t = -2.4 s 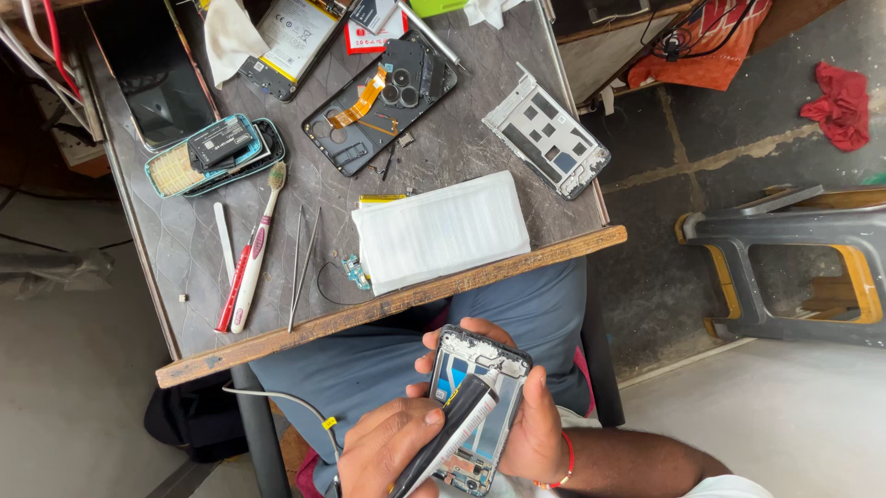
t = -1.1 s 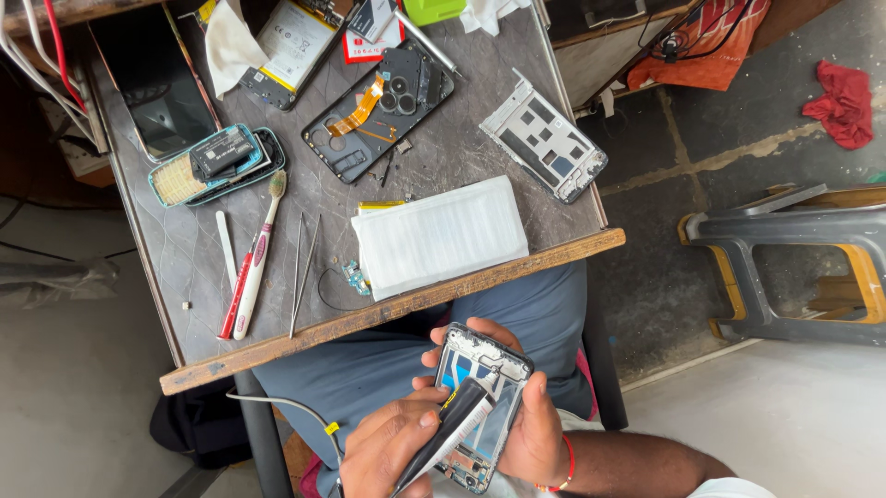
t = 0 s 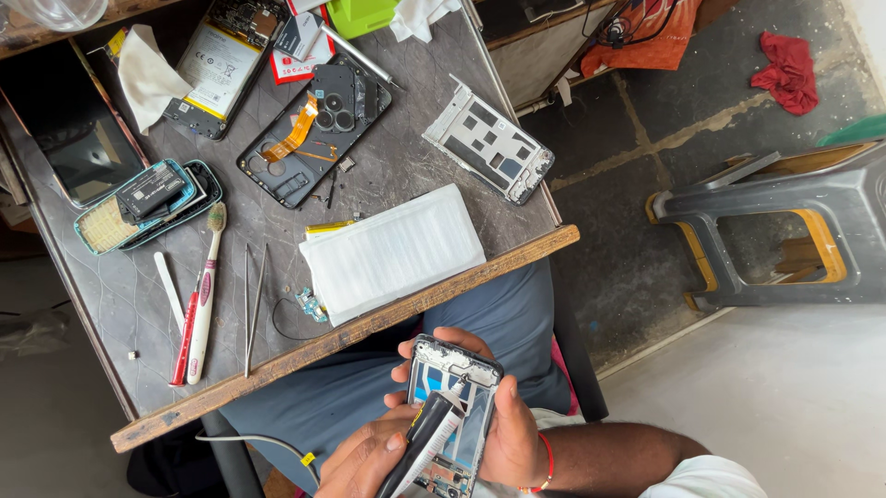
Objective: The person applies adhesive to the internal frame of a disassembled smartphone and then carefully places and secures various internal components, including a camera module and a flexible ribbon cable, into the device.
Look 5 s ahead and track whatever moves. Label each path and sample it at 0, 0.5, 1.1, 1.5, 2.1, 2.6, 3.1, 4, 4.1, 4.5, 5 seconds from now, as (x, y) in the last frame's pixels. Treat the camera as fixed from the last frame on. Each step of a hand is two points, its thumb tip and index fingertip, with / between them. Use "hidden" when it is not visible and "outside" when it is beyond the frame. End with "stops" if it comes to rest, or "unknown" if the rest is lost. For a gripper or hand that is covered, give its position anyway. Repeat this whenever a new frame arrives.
left hand: (415, 455)/(401, 417) (403, 483)/(383, 426) (417, 492)/(397, 429) (418, 497)/(408, 430) (437, 471)/(415, 428) (439, 462)/(415, 428) (439, 461)/(415, 433) (435, 495)/(417, 435) outside/(418, 436) outside/(415, 441) outside/(414, 445)

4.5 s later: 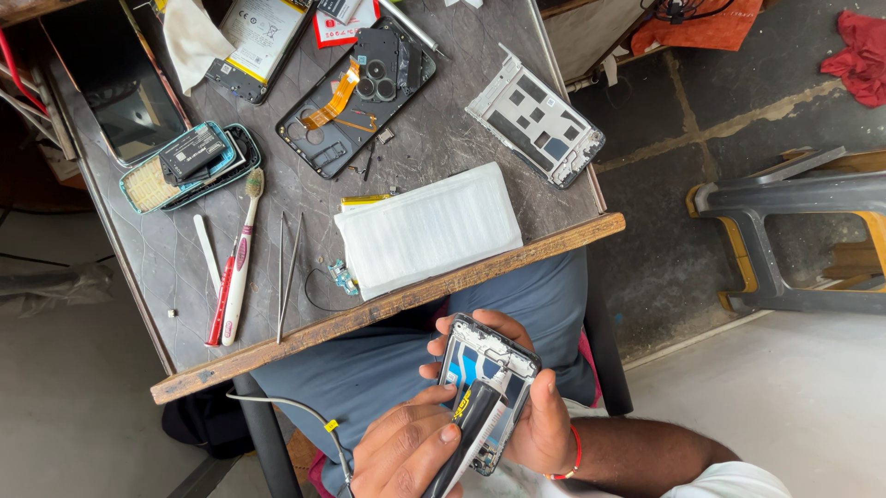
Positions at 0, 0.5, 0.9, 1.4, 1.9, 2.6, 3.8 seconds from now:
left hand: (463, 485)/(450, 424) (462, 489)/(448, 427) (455, 490)/(442, 425) (463, 459)/(444, 430) (468, 455)/(449, 435) stops

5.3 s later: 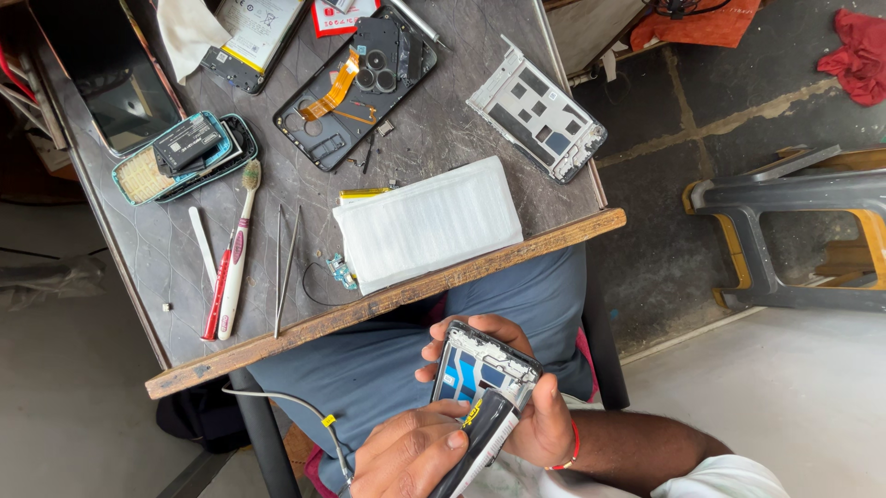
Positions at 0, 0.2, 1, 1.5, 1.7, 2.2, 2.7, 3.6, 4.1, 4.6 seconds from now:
smartphone internal frame with blue strips: (480, 391) (480, 391) (497, 447) (499, 415) (490, 403) (492, 407) (495, 408) (540, 403) (497, 378) (444, 336)
black and yellow adhesive tube: (478, 441) (475, 440) (438, 400) (449, 363) (440, 351) (434, 368) (436, 379) (483, 386) (447, 366) (402, 328)
left hand: (472, 458)/(452, 429) (469, 478)/(450, 429) (434, 400)/(420, 399) (394, 385)/(431, 364) (312, 342)/(308, 325) (114, 320)/(91, 312) (243, 317)/(210, 298) (352, 328)/(331, 305) (247, 311)/(223, 282) (268, 270)/(251, 246)
right hand: (556, 373)/(473, 324) (555, 372)/(473, 323) (552, 383)/(440, 437) (559, 347)/(443, 367) (537, 341)/(438, 364) (517, 343)/(440, 376) (522, 349)/(416, 369) (589, 346)/(496, 401) (537, 317)/(460, 388) (486, 293)/(421, 359)

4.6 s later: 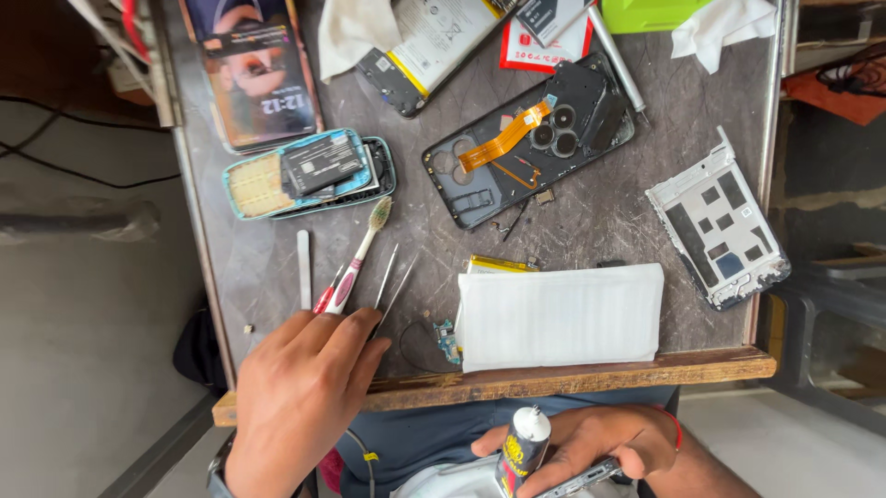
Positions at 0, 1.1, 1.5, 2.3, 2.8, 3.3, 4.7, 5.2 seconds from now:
smartphone internal frame with blue strips: (574, 481) outside outside outside outside outside (652, 476) (667, 477)
black and yellow adhesive tube: (521, 452) outside outside outside outside outside hidden hidden
small black tube cap: (611, 263) (616, 342) (619, 381) (569, 440) (560, 433) (552, 452) hidden hidden
left hand: (381, 345)/(371, 318) (667, 326)/(658, 322) (633, 424)/(634, 384) (565, 470)/(576, 436) (552, 458)/(566, 424) (559, 473)/(570, 450) (517, 326)/(520, 318) (549, 261)/(546, 261)
right hand: (642, 457)/(534, 490) outside outside outside outside outside (775, 413)/(626, 352) (778, 411)/(627, 356)

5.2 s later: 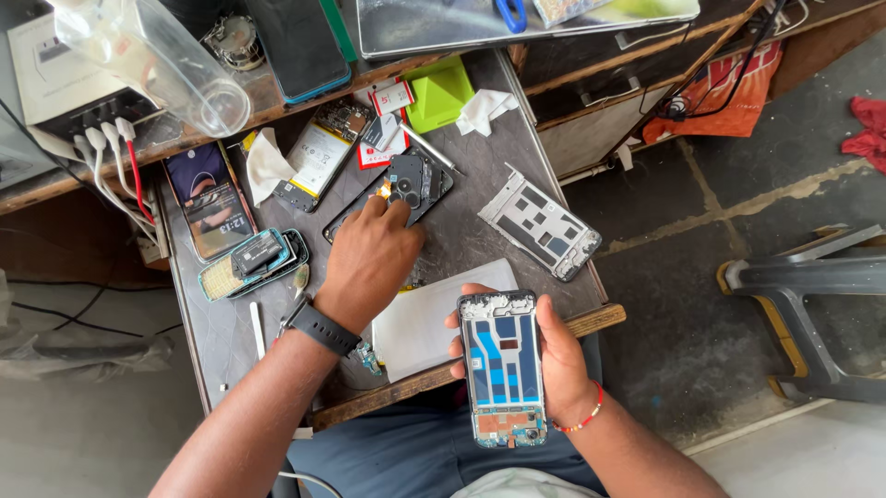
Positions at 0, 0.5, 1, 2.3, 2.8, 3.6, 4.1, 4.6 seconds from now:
smartphone internal frame with blue strips: (503, 368) (501, 370) (502, 381) (498, 414) (511, 400) stops
tiny square camera module: hidden hidden hidden (446, 347) (462, 330) stops
black camera lens cover plate: (408, 180) (408, 180) (408, 180) (408, 180) (408, 180) (408, 180) (413, 196) (383, 224)
left hand: (406, 247)/(407, 248) (408, 258)/(411, 257) (401, 373)/(400, 359) (408, 372)/(405, 342) (398, 196)/(416, 174) (390, 208)/(417, 156) (386, 208)/(422, 152) (358, 234)/(391, 184)
right hand: (551, 294)/(463, 293) (551, 296)/(464, 292) (549, 302)/(469, 301) (537, 336)/(454, 359) (553, 321)/(459, 339) stops

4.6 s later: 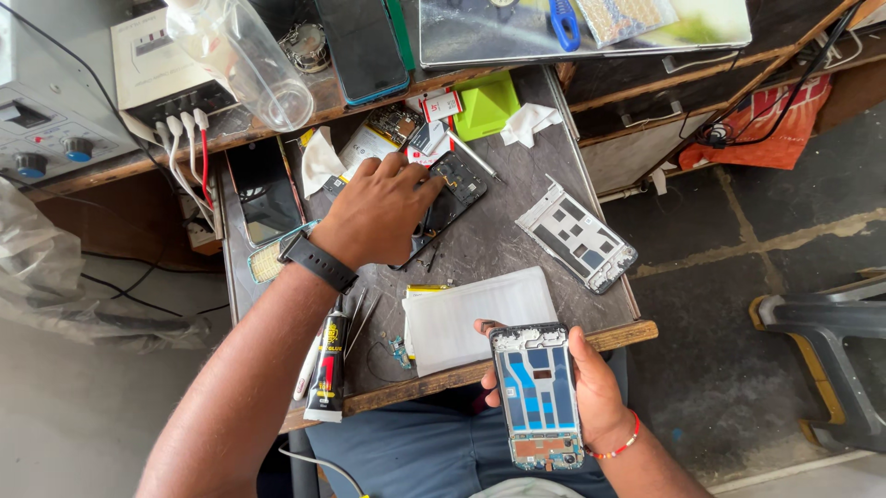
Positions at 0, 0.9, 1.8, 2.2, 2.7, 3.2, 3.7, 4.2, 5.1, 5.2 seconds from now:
smartphone internal frame with blue strips: (536, 396) (537, 399) (495, 434) (498, 431) (496, 434) (504, 432) (499, 432) (520, 436) (525, 446) (525, 447)
tiny square camera module: (489, 328) (488, 330) hidden hidden hidden hidden hidden (463, 372) (467, 383) (467, 386)
flat black speaker module: hidden hidden (460, 397) (421, 420) (442, 394) (471, 386) (450, 367) (430, 322) (433, 335) (433, 335)
left hand: (399, 228)/(434, 183) (443, 168)/(447, 162) (436, 416)/(453, 400) (411, 431)/(404, 420) (442, 402)/(432, 391) (462, 402)/(463, 394) (455, 374)/(447, 366) (417, 338)/(421, 319) (462, 397)/(466, 375) (458, 395)/(460, 375)
right hand: (582, 321)/(487, 336) (580, 326)/(485, 337) (524, 356)/(454, 372) (528, 356)/(457, 367) (525, 355)/(455, 366) (526, 357)/(477, 368) (521, 354)/(463, 372) (549, 357)/(477, 371) (563, 370)/(481, 388) (561, 369)/(479, 391)

